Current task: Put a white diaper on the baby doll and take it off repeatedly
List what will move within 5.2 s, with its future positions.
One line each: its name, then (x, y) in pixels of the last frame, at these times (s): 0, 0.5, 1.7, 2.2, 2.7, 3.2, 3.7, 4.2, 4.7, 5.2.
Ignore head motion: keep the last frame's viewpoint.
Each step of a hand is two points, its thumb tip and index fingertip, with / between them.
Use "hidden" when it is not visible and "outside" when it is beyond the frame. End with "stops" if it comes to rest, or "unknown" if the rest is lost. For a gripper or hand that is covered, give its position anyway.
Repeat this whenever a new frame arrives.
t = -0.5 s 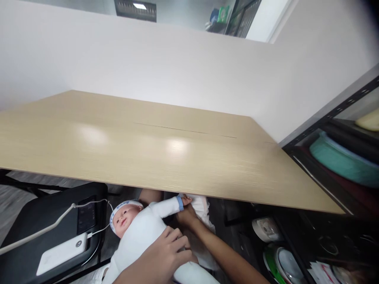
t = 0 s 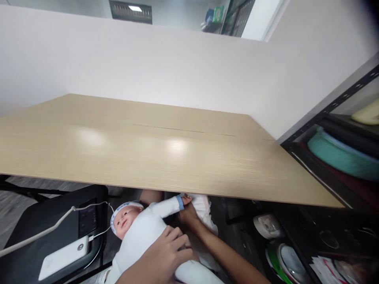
baby doll in white outfit: (154, 251) (154, 251) (154, 255) (154, 264) (168, 268) (179, 197) (180, 185) (178, 146) (179, 132) (180, 129)
left hand: outside/(196, 260) outside/(198, 261) outside/(201, 262) (128, 277)/(120, 258) (120, 259)/(114, 228) (148, 179)/(151, 163) (154, 166)/(147, 161) (160, 138)/(154, 135) (164, 125)/(158, 122) (160, 124)/(158, 117)
right hand: (175, 208)/(171, 201) (170, 208)/(170, 200) (168, 214)/(163, 205) (163, 214)/(163, 210) (182, 203)/(175, 196) (204, 175)/(205, 175) (205, 170)/(208, 167) (197, 141)/(200, 140) (196, 129)/(199, 130) (199, 129)/(204, 123)

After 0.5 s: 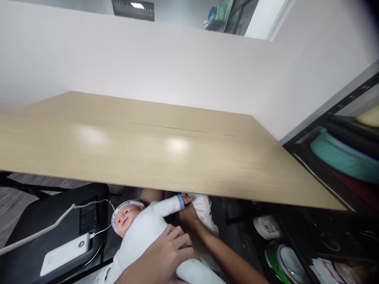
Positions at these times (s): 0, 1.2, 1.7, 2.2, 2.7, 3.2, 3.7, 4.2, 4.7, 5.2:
baby doll in white outfit: (154, 250) (154, 254) (154, 263) (168, 268) (180, 197) (180, 185) (179, 146) (181, 132) (181, 128) (181, 126)
left hand: outside/(198, 261) outside/(201, 262) (128, 275)/(121, 257) (121, 258)/(115, 227) (149, 178)/(152, 162) (155, 166)/(148, 160) (162, 137)/(155, 134) (165, 124)/(159, 121) (162, 124)/(159, 116) (152, 123)/(151, 122)
right hand: (170, 207)/(170, 200) (168, 214)/(164, 204) (163, 214)/(164, 210) (183, 203)/(177, 196) (205, 175)/(207, 175) (207, 170)/(209, 167) (198, 141)/(201, 140) (197, 129)/(201, 129) (201, 129)/(206, 123) (209, 131)/(209, 130)

